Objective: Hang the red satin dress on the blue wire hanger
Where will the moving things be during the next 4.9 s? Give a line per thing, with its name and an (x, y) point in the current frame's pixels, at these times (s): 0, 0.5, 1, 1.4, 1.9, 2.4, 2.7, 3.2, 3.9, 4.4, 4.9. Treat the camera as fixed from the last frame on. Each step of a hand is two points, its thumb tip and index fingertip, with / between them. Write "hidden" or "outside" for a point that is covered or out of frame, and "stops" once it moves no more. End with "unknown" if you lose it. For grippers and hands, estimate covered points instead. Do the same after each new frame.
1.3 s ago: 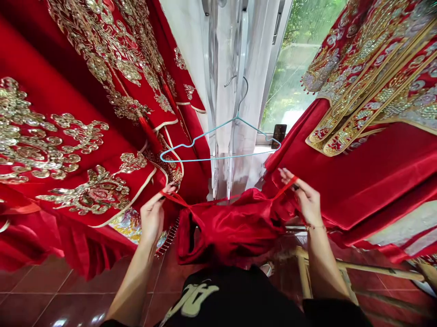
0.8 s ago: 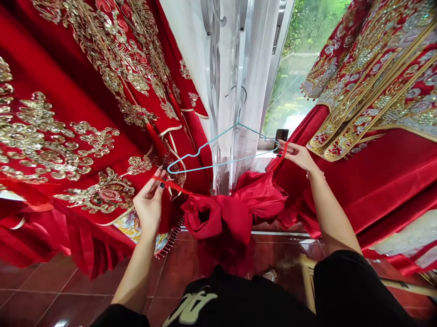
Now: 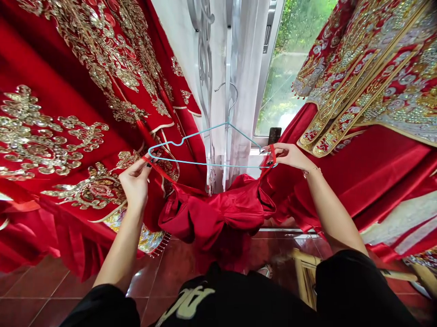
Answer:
red satin dress: (218, 221) (212, 222) (208, 224) (214, 222) (217, 224) (217, 224) (217, 218) (214, 207) (218, 205) (220, 204) (216, 201)
left hand: (153, 165)/(149, 153) (152, 166)/(154, 157) (154, 157)/(164, 146) (176, 145)/(188, 144) (185, 212)/(191, 199) (177, 213)/(168, 214) (160, 178)/(159, 180) (164, 150)/(153, 146) (183, 155)/(192, 138) (190, 145)/(195, 143) (174, 179)/(180, 174)
right hand: (267, 160)/(261, 151) (258, 154)/(254, 146) (267, 152)/(259, 143) (265, 153)/(256, 144) (287, 167)/(284, 160) (266, 197)/(267, 199) (279, 180)/(278, 180) (278, 167)/(282, 155) (286, 166)/(287, 156) (281, 152)/(276, 146) (280, 169)/(269, 166)

